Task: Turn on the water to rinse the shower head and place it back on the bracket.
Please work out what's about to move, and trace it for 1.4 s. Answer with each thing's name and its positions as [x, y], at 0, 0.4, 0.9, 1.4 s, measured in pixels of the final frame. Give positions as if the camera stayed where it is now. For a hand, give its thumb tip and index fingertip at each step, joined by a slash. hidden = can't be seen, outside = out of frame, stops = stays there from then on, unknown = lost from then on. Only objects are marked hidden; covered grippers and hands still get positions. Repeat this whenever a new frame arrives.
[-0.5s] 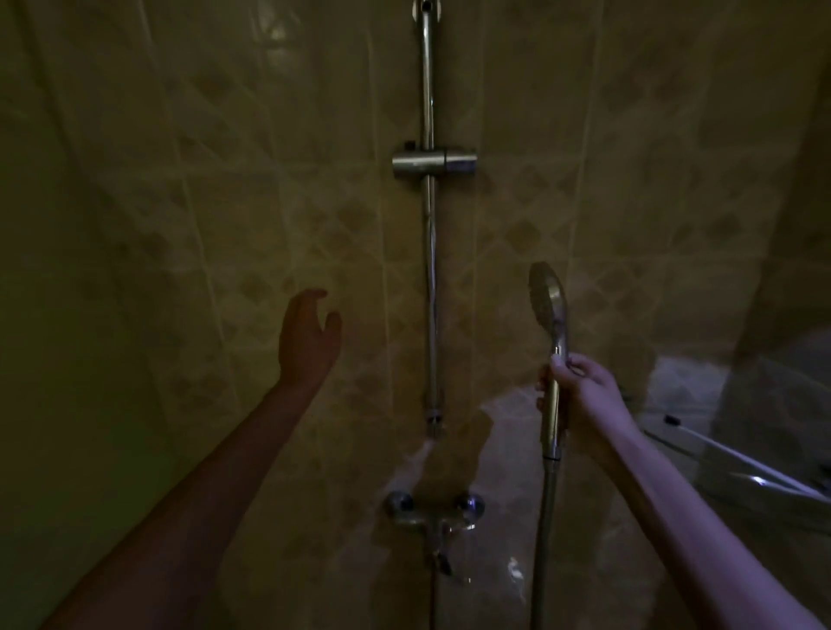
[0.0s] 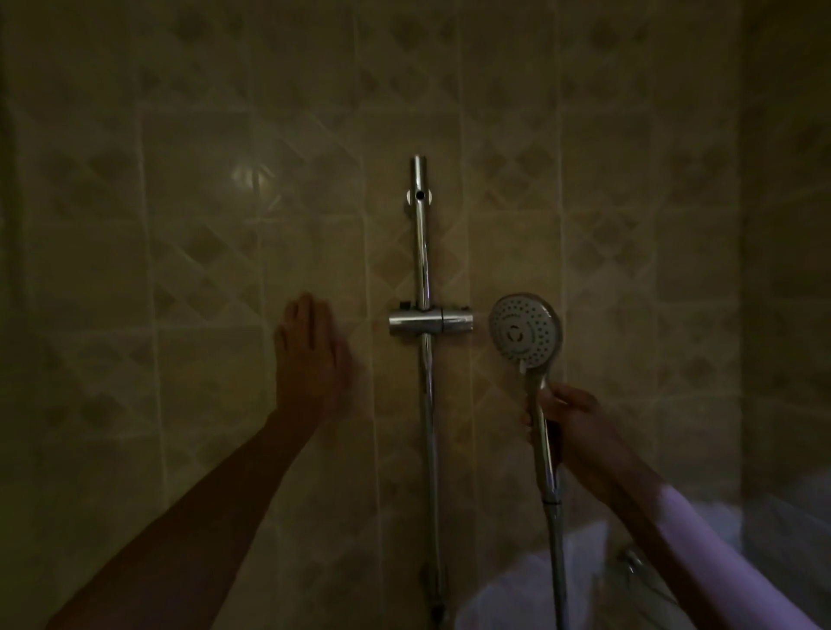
chrome handheld shower head: [534, 370] [536, 284] [483, 186] [464, 191]
right hand: [537, 388]/[522, 402] [542, 307]/[526, 311] [483, 220]/[470, 208] [470, 225]/[455, 208]

